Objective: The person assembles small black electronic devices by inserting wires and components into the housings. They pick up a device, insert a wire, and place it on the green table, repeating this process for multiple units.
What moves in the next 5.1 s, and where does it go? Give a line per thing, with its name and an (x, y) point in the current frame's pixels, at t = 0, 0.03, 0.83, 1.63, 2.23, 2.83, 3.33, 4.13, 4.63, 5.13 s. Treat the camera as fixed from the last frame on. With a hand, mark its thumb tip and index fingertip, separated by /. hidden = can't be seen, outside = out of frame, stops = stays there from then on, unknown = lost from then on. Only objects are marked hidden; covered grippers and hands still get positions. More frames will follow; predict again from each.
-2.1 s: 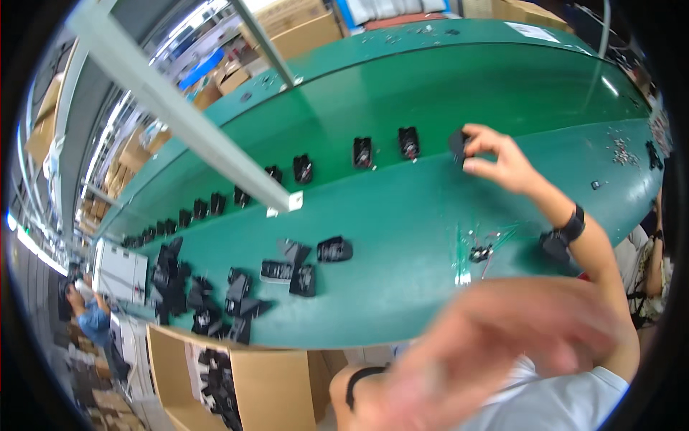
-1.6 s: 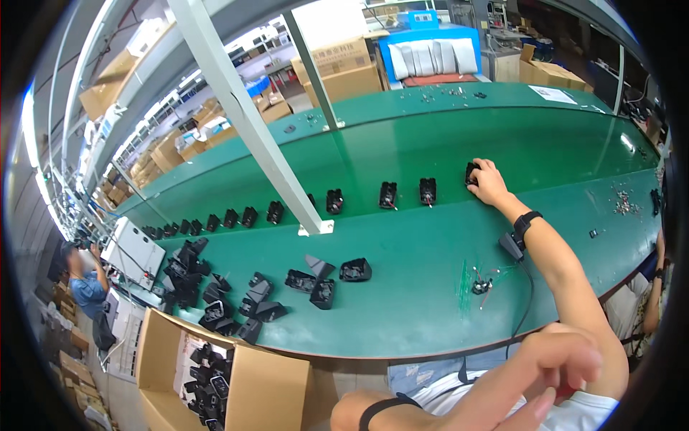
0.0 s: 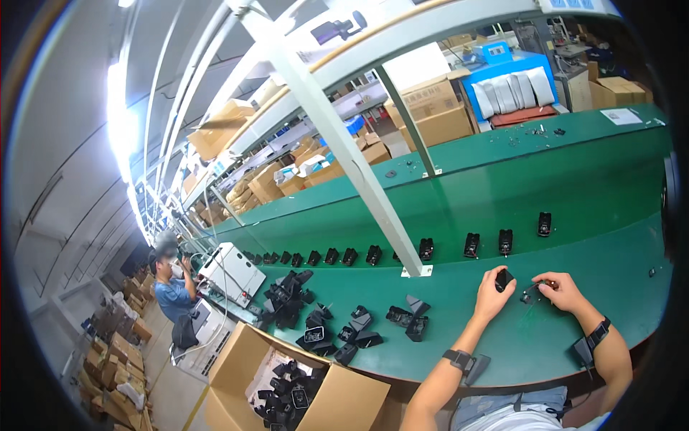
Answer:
black plastic housing: (504, 279) (507, 281) (524, 291) (525, 292) (533, 293) (536, 295) (535, 287) (540, 295) stops
small wired component: hidden hidden (543, 285) (539, 300) (540, 300) (535, 307) (534, 299) (537, 310) hidden hidden
left hand: (514, 285)/(502, 265) (516, 286)/(503, 265) (525, 313)/(520, 278) (524, 313)/(521, 274) (534, 319)/(529, 277) (533, 318)/(536, 275) (533, 316)/(527, 270) (537, 326)/(535, 284) (543, 322)/(536, 274) (541, 311)/(538, 282)
right hand: (540, 291)/(539, 282) (540, 292)/(538, 283) (546, 289)/(543, 279) (544, 302)/(543, 296) (542, 302)/(542, 298) (537, 311)/(539, 308) (536, 314)/(532, 303) (539, 310)/(542, 306) (538, 317)/(534, 312) (551, 294)/(537, 301)

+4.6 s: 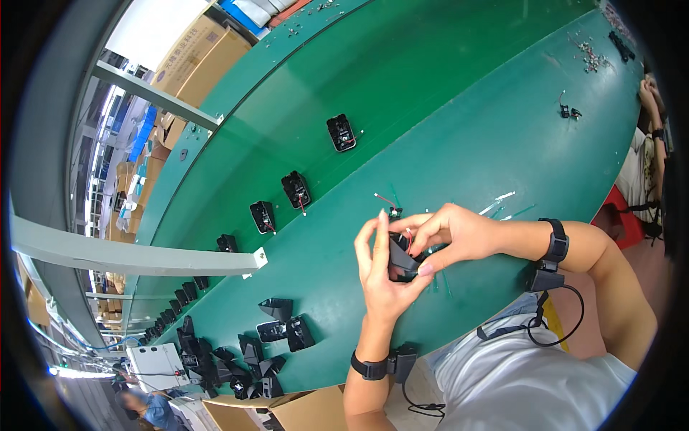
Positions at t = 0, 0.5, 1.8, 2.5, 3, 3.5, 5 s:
black plastic housing: (403, 256) (405, 254) (382, 125) stops
black plastic housing: (277, 308) (277, 308) (277, 308) (277, 308) (273, 297) (366, 248) (395, 236)
small wired component: (395, 212) (395, 212) (395, 212) (395, 212) (395, 212) (405, 214) (426, 216)
small wired component: (564, 111) (564, 111) (564, 111) (433, 183) hidden hidden hidden
left hand: (435, 261)/(383, 212) (423, 252)/(391, 227) (310, 411)/(288, 392) (306, 312)/(286, 309) (292, 289)/(260, 282) (393, 251)/(345, 216) (346, 235)/(406, 230)
right hand: (422, 271)/(411, 264) (424, 235)/(407, 250) (550, 93)/(549, 76) (420, 196)/(413, 191) (416, 209)/(408, 192) (411, 214)/(408, 211) (443, 221)/(436, 218)

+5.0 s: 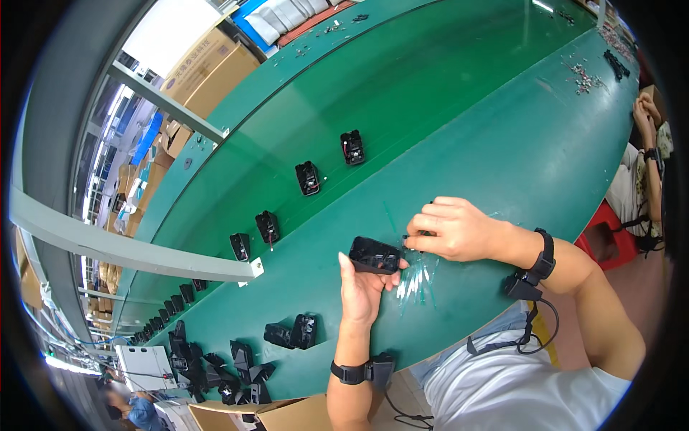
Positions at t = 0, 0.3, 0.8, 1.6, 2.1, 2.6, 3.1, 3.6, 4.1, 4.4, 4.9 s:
black plastic housing: (375, 255) (382, 252) (394, 258) (397, 258) (398, 270) (389, 291) (360, 184) (359, 142) stops
black plastic housing: (305, 331) (305, 331) (305, 331) (305, 331) (305, 331) (305, 331) (305, 331) (305, 331) (383, 266) (400, 260) (409, 261)
small wired component: (407, 238) (408, 233) (402, 265) hidden hidden hidden hidden hidden hidden hidden hidden
small wired component: hidden hidden (438, 205) (438, 205) (438, 205) (438, 205) (438, 205) (438, 205) (431, 198) (425, 233) (432, 242)
left hand: (332, 253)/(389, 251) (337, 250)/(388, 243) (355, 256)/(388, 243) (363, 249)/(391, 241) (378, 252)/(384, 276) (362, 262)/(377, 261) (332, 296)/(301, 284) (319, 327)/(292, 322) (400, 265)/(366, 239) (419, 261)/(386, 237) (424, 278)/(392, 226)
right hand: (424, 244)/(417, 240) (420, 243)/(418, 239) (408, 269)/(409, 260) (416, 287)/(402, 272) (419, 288)/(411, 279) (413, 268)/(415, 279) (379, 204)/(374, 188) (399, 166)/(384, 152) (440, 206)/(428, 201) (428, 233)/(420, 227) (441, 243)/(439, 239)

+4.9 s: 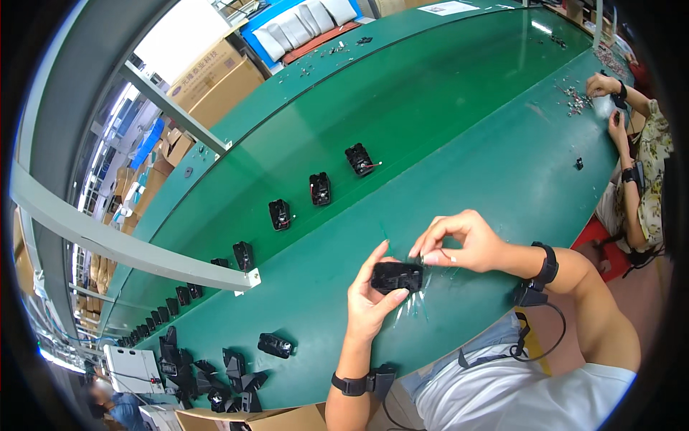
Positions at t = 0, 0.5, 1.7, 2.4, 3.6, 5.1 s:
black plastic housing: (396, 277) (402, 281) (422, 263) (401, 251) (362, 157) (362, 157)
black plastic housing: (276, 345) (276, 345) (276, 345) (276, 345) (339, 311) (421, 264)
small wired component: (419, 260) (416, 285) hidden hidden hidden hidden
small wired component: (579, 164) (579, 164) (579, 164) (579, 164) (582, 156) (440, 262)
left hand: (410, 293)/(382, 245) (408, 295)/(396, 252) (417, 270)/(394, 233) (390, 270)/(381, 248) (350, 324)/(325, 298) (442, 284)/(399, 239)
right hand: (426, 260)/(425, 257) (423, 290)/(427, 281) (436, 299)/(434, 282) (416, 255)/(412, 260) (569, 161)/(574, 150) (444, 265)/(441, 260)

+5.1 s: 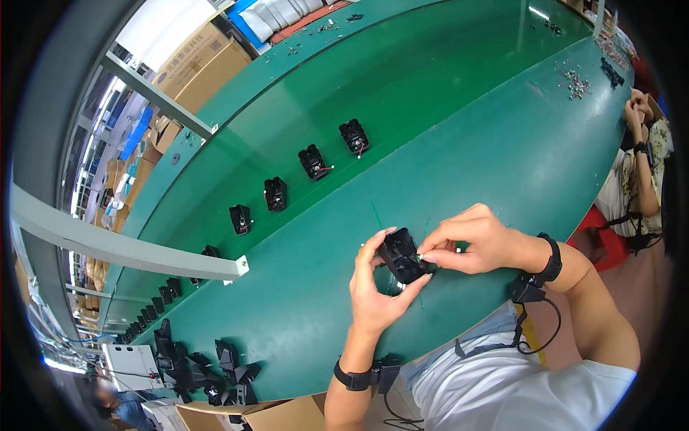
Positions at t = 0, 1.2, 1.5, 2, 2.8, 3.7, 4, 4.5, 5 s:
black plastic housing: (403, 256) (405, 272) (370, 212) (373, 131) (358, 140) stops
black plastic housing: (248, 373) (248, 373) (248, 373) (256, 370) (353, 257) (395, 240) (384, 240) (383, 246) (386, 248)
small wired component: (377, 261) (377, 261) (377, 261) (377, 261) (381, 233) hidden hidden hidden (399, 227)
left hand: (426, 277)/(379, 230) (435, 280)/(396, 238) (354, 279)/(318, 256) (268, 363)/(245, 360) (362, 249)/(346, 227) (416, 247)/(406, 224) (407, 242)/(393, 220) (404, 245)/(388, 223) (411, 260)/(359, 226)
right hand: (427, 259)/(424, 253) (422, 271)/(423, 279) (407, 223)/(401, 205) (379, 149)/(379, 139) (392, 241)/(388, 230) (411, 216)/(424, 209) (410, 227)/(402, 222) (407, 218)/(398, 213) (403, 226)/(396, 219)

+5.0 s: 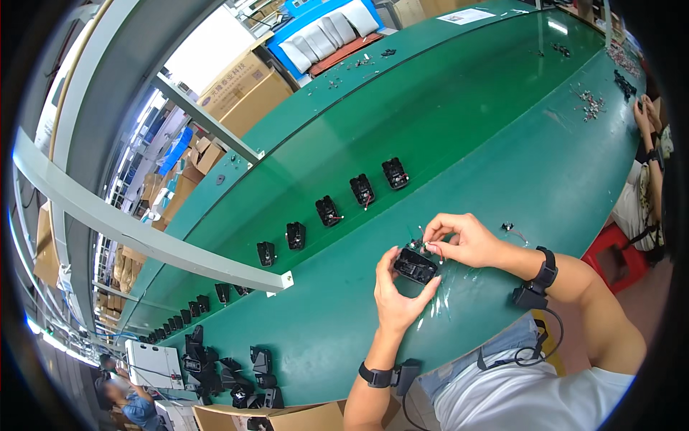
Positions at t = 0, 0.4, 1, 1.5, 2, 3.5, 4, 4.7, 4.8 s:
black plastic housing: (415, 266) (419, 264) (421, 261) (423, 260) (436, 269) (428, 156) stops
black plastic housing: (259, 354) (259, 354) (259, 354) (259, 354) (259, 354) (304, 333) (393, 270) (435, 251) (436, 251)
small wired component: (425, 248) (424, 264) (428, 268) hidden hidden hidden hidden hidden hidden
small wired component: (413, 245) (413, 245) (413, 245) (413, 245) (413, 245) (413, 245) (429, 229) (445, 254) (446, 253)
left hand: (436, 279)/(392, 248) (442, 284)/(400, 244) (442, 283)/(403, 245) (440, 281)/(393, 246) (414, 270)/(402, 256) (316, 336)/(299, 329) (399, 281)/(385, 262) (420, 256)/(425, 235) (423, 254)/(428, 235)
right hand: (430, 248)/(425, 242) (429, 269)/(428, 259) (433, 272)/(434, 266) (444, 287)/(432, 278) (449, 271)/(447, 274) (435, 179)/(427, 171) (433, 229)/(428, 226) (451, 260)/(452, 253) (452, 260)/(453, 253)

